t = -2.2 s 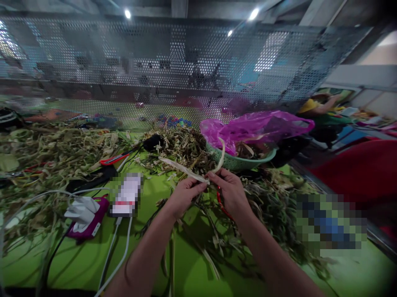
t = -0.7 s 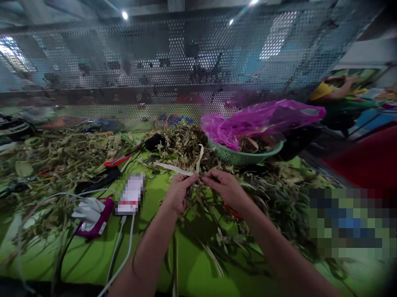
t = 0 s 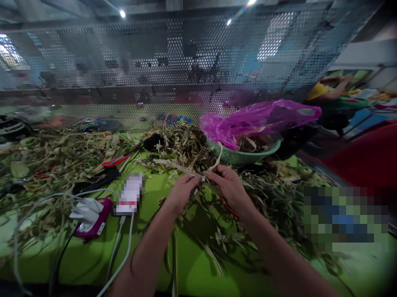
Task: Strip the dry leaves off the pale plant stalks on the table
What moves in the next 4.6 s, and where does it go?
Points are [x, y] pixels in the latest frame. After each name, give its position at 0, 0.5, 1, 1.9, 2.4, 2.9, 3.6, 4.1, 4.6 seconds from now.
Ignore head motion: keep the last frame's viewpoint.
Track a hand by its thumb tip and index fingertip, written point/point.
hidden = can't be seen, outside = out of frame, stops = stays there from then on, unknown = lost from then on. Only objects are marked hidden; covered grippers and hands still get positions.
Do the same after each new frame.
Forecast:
pale plant stalk with long dry leaves: [203, 177] [195, 181] [196, 172] [195, 168] [197, 171] [195, 173] [198, 175] [203, 177] [195, 172]
left hand: [202, 176]/[203, 182] [214, 191]/[208, 191] [195, 171]/[196, 174] [191, 170]/[193, 171] [196, 173]/[195, 169] [194, 172]/[191, 171] [198, 173]/[196, 177] [203, 177]/[202, 180] [197, 174]/[196, 176]
right hand: [208, 171]/[209, 178] [202, 183]/[198, 185] [205, 176]/[203, 173] [201, 179]/[203, 180] [199, 184]/[201, 189] [200, 186]/[202, 193] [204, 172]/[205, 175] [207, 172]/[206, 171] [204, 172]/[206, 172]

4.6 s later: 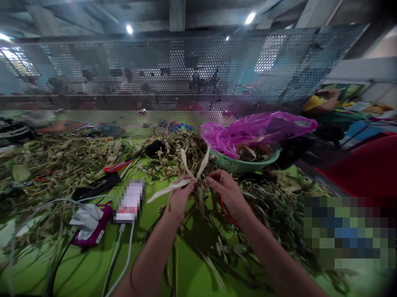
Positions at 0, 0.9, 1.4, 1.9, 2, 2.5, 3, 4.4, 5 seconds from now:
pale plant stalk with long dry leaves: [197, 180] [197, 181] [205, 186] [195, 184] [194, 184] [200, 182] [195, 180] [197, 181] [201, 183]
left hand: [199, 182]/[197, 183] [196, 181]/[194, 182] [208, 189]/[203, 194] [197, 188]/[196, 192] [196, 187]/[195, 191] [202, 185]/[201, 184] [197, 180]/[197, 183] [197, 181]/[195, 184] [201, 192]/[202, 194]
right hand: [205, 180]/[207, 180] [203, 185]/[203, 185] [209, 179]/[211, 183] [195, 196]/[191, 199] [192, 203]/[194, 206] [209, 184]/[203, 181] [207, 187]/[198, 183] [206, 180]/[204, 177] [204, 184]/[204, 183]

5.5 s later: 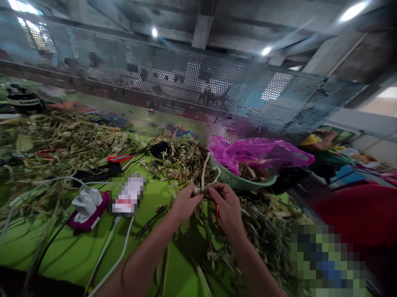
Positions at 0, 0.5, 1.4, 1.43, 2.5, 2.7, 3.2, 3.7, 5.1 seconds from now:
pale plant stalk with long dry leaves: [203, 191] [201, 194] [201, 194] [201, 194] [194, 193] [197, 196] [206, 201] [202, 188] [197, 186]
right hand: [210, 188]/[210, 189] [223, 185]/[218, 182] [209, 197]/[213, 206] [209, 197]/[213, 206] [200, 200]/[196, 194] [202, 201]/[199, 199] [210, 193]/[209, 192] [207, 193]/[206, 191] [208, 189]/[205, 188]

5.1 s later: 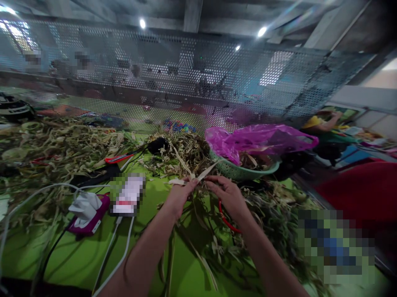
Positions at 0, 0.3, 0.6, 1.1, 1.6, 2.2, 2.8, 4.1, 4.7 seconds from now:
pale plant stalk with long dry leaves: [197, 181] [205, 184] [207, 185] [206, 188] [205, 186] [203, 177] [207, 184] [198, 180] [200, 184]
left hand: [199, 179]/[198, 182] [208, 185]/[203, 189] [208, 187]/[205, 192] [210, 194]/[211, 192] [208, 191]/[207, 191] [199, 178]/[206, 174] [213, 191]/[213, 184] [199, 179]/[199, 181] [199, 178]/[199, 186]
right hand: [209, 183]/[206, 181] [211, 181]/[210, 184] [214, 180]/[215, 180] [209, 185]/[209, 187] [212, 182]/[211, 178] [205, 187]/[201, 190] [209, 194]/[208, 194] [209, 181]/[207, 187] [213, 179]/[215, 186]

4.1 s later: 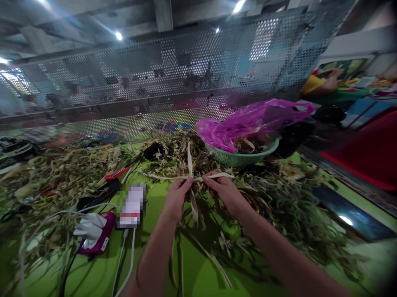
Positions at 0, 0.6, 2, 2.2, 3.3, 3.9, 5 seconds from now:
left hand: [192, 178]/[194, 179] [192, 177]/[195, 184] [205, 186]/[208, 190] [209, 193]/[214, 193] [190, 177]/[198, 178] [190, 178]/[193, 174] [189, 179]/[190, 181]
right hand: [202, 178]/[203, 184] [207, 174]/[211, 180] [203, 181]/[201, 179] [203, 184]/[202, 185] [205, 179]/[205, 179] [198, 191]/[197, 192] [199, 191]/[194, 189]

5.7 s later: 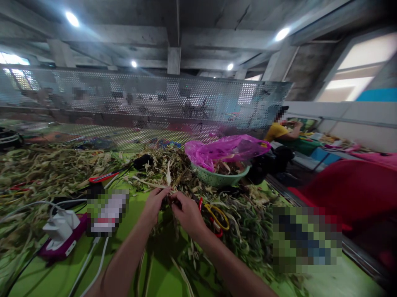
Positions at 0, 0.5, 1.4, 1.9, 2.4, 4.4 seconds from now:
pale plant stalk with long dry leaves: [169, 190] [170, 190] [168, 190] [168, 189] [174, 190] [181, 192]
left hand: [170, 187]/[172, 189] [171, 189]/[172, 190] [169, 186]/[170, 188] [168, 186]/[169, 188] [174, 188]/[174, 190] [181, 191]/[183, 195]
right hand: [174, 205]/[170, 204] [174, 206]/[170, 206] [176, 204]/[172, 204] [174, 203]/[170, 203] [182, 190]/[182, 189] [183, 187]/[185, 188]

